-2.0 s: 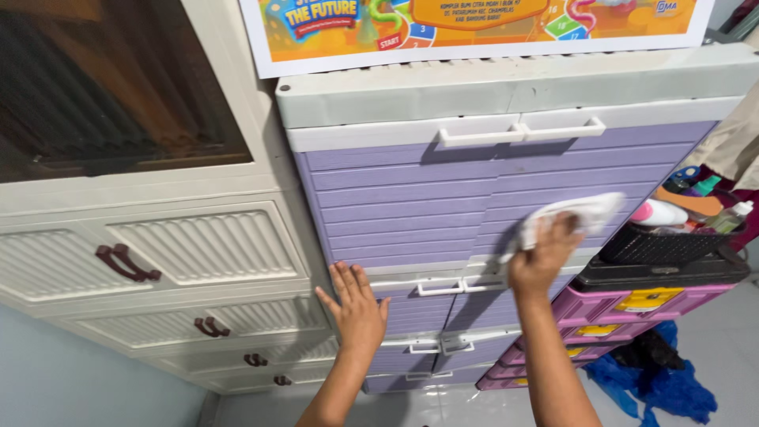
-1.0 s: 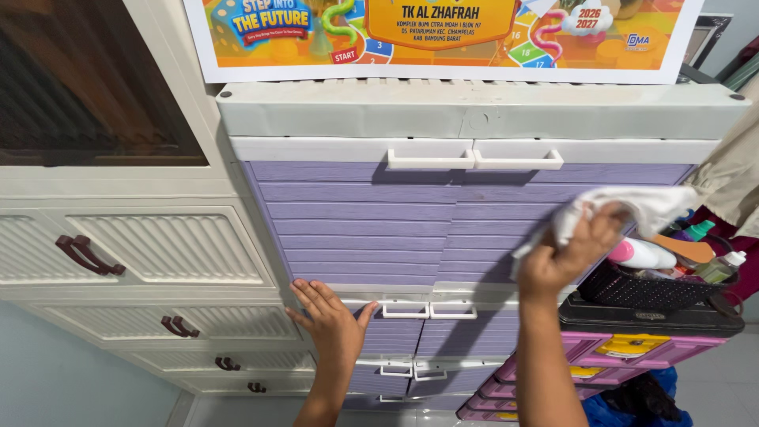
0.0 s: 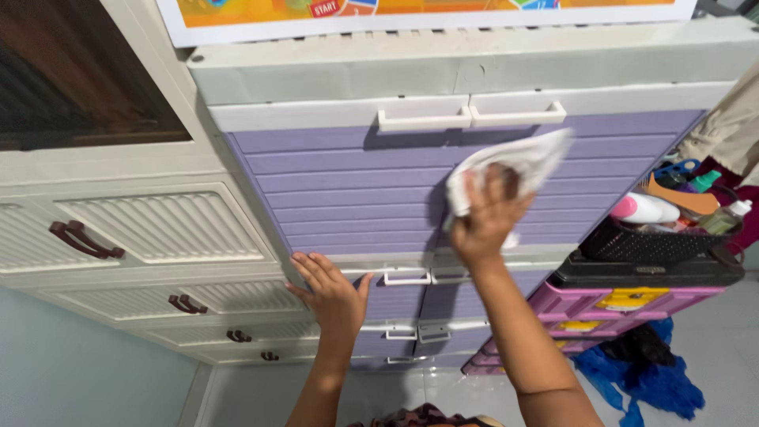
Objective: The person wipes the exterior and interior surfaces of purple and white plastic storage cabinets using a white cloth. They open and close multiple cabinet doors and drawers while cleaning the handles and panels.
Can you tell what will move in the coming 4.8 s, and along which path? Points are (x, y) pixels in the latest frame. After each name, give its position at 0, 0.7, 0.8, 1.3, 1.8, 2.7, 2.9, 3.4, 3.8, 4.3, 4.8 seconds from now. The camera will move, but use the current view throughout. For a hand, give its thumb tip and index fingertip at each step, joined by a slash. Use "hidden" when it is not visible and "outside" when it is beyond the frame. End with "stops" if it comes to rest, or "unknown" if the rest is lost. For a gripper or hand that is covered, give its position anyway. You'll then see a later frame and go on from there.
white cloth: (505, 170) (595, 167) (537, 175) (462, 226) (468, 226) (540, 124) (618, 184) (475, 281) (489, 216) (457, 281) (576, 250)
large purple cabinet door with white handle: (563, 176) (563, 176) (563, 176) (563, 176) (563, 176) (547, 187) (534, 223) (560, 197) (577, 200) (566, 196) (568, 207)
left hand: (374, 273)/(314, 254) (403, 240)/(379, 219) (402, 240)/(378, 219) (400, 238)/(376, 216) (402, 237)/(378, 214) (408, 244)/(382, 220) (404, 247)/(379, 222) (448, 281)/(449, 246) (453, 272)/(457, 258) (436, 269)/(451, 262) (475, 283)/(461, 251)
right hand: (466, 205)/(468, 176) (534, 192)/(554, 166) (490, 206)/(498, 179) (452, 250)/(439, 234) (446, 246)/(442, 225) (524, 146)/(532, 127) (629, 199)/(623, 162) (457, 301)/(455, 283) (469, 247)/(476, 228) (449, 294)/(454, 281) (543, 283)/(559, 263)

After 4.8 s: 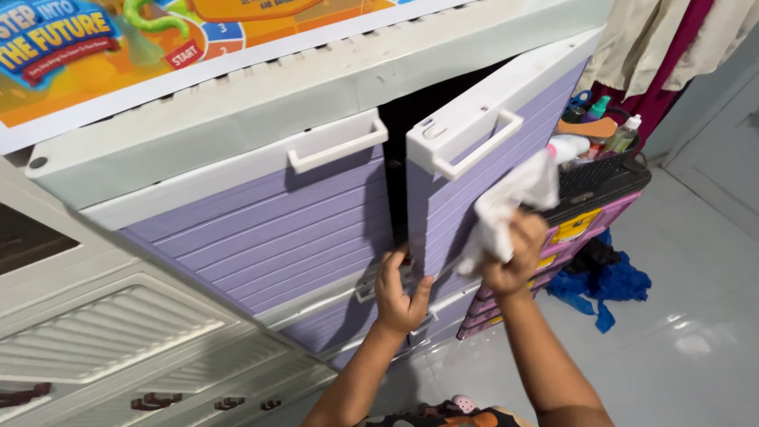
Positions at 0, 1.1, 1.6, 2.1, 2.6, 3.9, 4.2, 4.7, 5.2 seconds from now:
white cloth: (510, 208) (615, 5) (562, 104) (517, 42) (487, 68) (434, 246) (519, 232) (516, 239) (491, 245)
large purple cabinet door with white handle: (489, 172) (469, 165) (469, 150) (461, 148) (473, 152) stops
left hand: (431, 273)/(407, 247) (428, 256)/(403, 243) (417, 257)/(388, 241) (414, 250)/(385, 234) (406, 243)/(384, 220) (390, 296)/(371, 272) (401, 298)/(378, 275) (421, 299)/(411, 275) (430, 287)/(417, 283)
right hand: (491, 249)/(499, 225) (560, 67)/(578, 21) (517, 143)/(526, 100) (482, 105)/(472, 66) (449, 136)/(447, 91) (427, 266)/(421, 250) (496, 252)/(497, 233) (494, 250)/(493, 233) (477, 268)/(472, 249)

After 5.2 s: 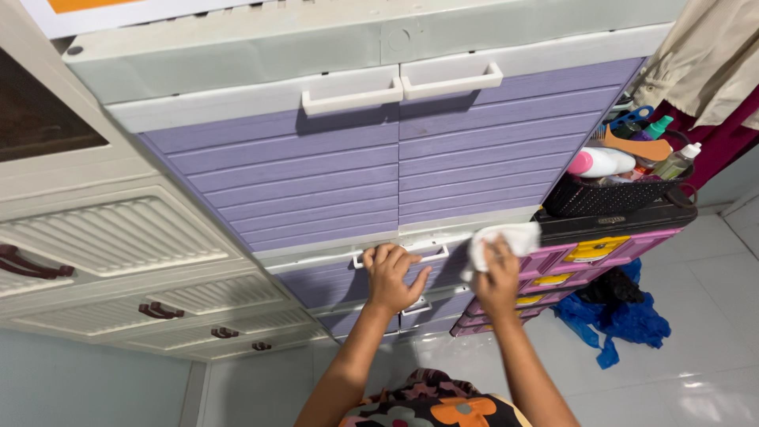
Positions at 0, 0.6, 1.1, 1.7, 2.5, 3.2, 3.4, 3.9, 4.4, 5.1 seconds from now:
white cloth: (503, 243) (455, 243) (489, 243) (461, 252) (536, 230) (497, 243) (465, 276) (524, 229) (481, 281) (447, 272)
purple cabinet door with white handle: (453, 262) (456, 266) (456, 273) (475, 272) (471, 268) (467, 263) (472, 262) (465, 262) (460, 265) (462, 255)
left hand: (429, 268)/(418, 261) (431, 275)/(424, 269) (440, 292)/(440, 290) (434, 295)/(440, 293) (461, 289)/(449, 270) (441, 267)/(438, 261) (440, 269)/(433, 264) (437, 268)/(428, 263) (428, 280)/(424, 264) (407, 282)/(423, 261)
right hand: (483, 263)/(482, 242) (449, 271)/(441, 245) (488, 261)/(485, 238) (460, 280)/(443, 259) (539, 257)/(525, 235) (468, 267)/(476, 240) (461, 301)/(450, 277) (511, 249)/(525, 221) (459, 283)/(473, 268) (401, 297)/(411, 276)

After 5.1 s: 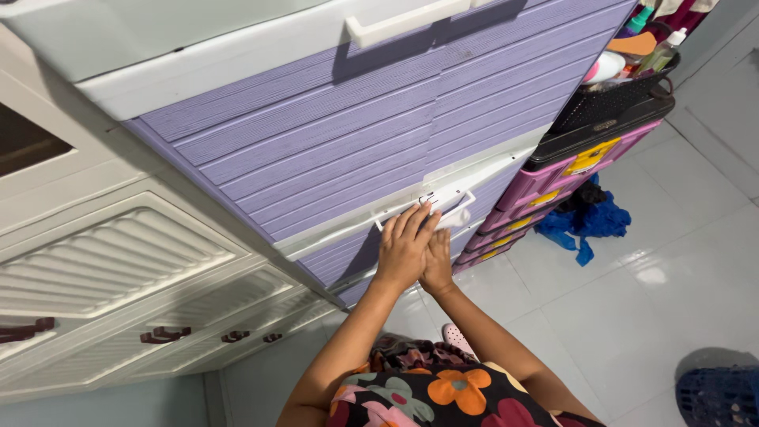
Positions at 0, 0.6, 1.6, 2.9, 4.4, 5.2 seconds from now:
white cloth: (453, 221) hidden (470, 238) (462, 219) (305, 328) (288, 334)
purple cabinet door with white handle: (351, 251) (351, 251) (351, 251) (346, 286) (278, 326) (277, 325)
left hand: (425, 240)/(438, 214) (426, 240)/(437, 213) (424, 239)/(435, 215) (380, 312)/(382, 314) (220, 400)/(224, 374) (220, 404)/(226, 376)
right hand: (412, 257)/(418, 233) (412, 240)/(426, 216) (480, 216)/(487, 207) (467, 223)/(453, 204) (309, 316)/(287, 303) (279, 323)/(268, 308)

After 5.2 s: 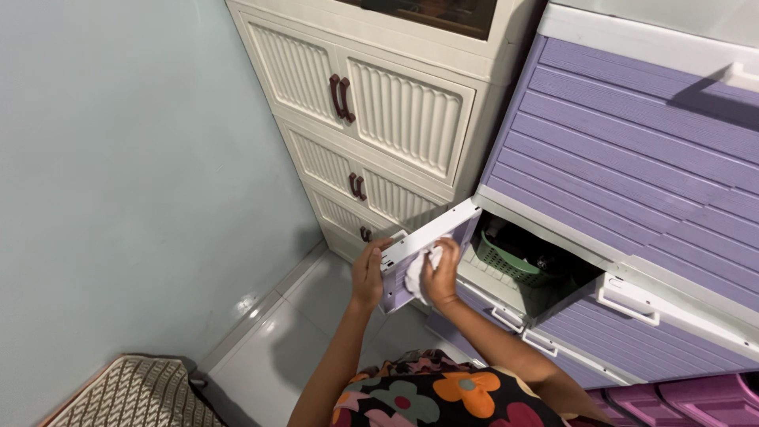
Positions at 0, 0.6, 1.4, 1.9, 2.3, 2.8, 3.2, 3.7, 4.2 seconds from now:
white cloth: (425, 268) (455, 281) (452, 316) (581, 341) (630, 386) (546, 270) (486, 282) (569, 336) (639, 369)
purple cabinet door with white handle: (425, 256) (437, 263) (451, 275) (500, 292) (520, 281) stops
left hand: (376, 249)/(389, 242) (400, 278)/(410, 270) (426, 296)/(401, 269) (533, 346)/(523, 299) (547, 312)/(560, 273) (493, 271)/(500, 231) (453, 261)/(465, 225) (514, 285)/(543, 256) (549, 267)/(600, 265)
right hand: (427, 256)/(435, 241) (466, 256)/(475, 245) (452, 307)/(450, 291) (588, 344)/(597, 324) (640, 387)/(658, 370) (524, 296)/(530, 266) (472, 290)/(470, 267) (543, 344)/(560, 313) (630, 371)/(668, 366)

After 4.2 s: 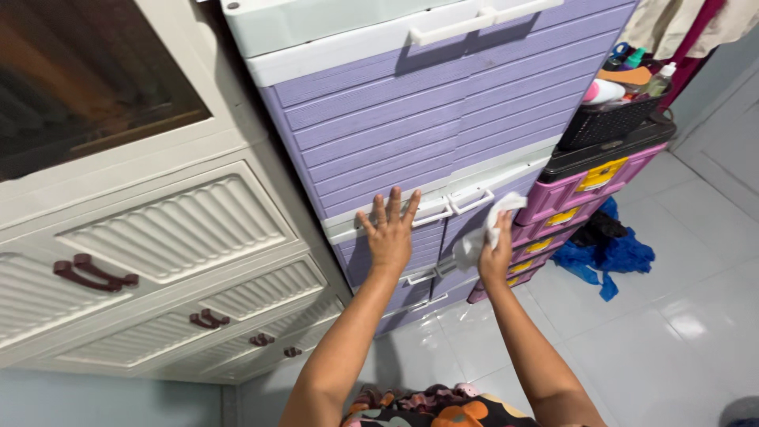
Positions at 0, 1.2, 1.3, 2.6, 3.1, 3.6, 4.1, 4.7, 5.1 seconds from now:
white cloth: (492, 228) (515, 206) (504, 206) (500, 247) (461, 295) (440, 339) (364, 263) (398, 275) (501, 243)
left hand: (395, 223)/(418, 194) (459, 226)/(466, 200) (454, 230)/(465, 201) (503, 284)/(469, 260) (453, 293)/(420, 270) (438, 321)/(430, 299) (363, 326)/(340, 317) (371, 346)/(355, 338) (428, 312)/(411, 297)
right hand: (491, 233)/(500, 211) (504, 225)/(503, 200) (492, 228)/(493, 201) (518, 235)/(503, 233) (465, 308)/(463, 301) (439, 324)/(414, 309) (371, 266)/(350, 267) (414, 290)/(398, 285) (495, 260)/(486, 248)

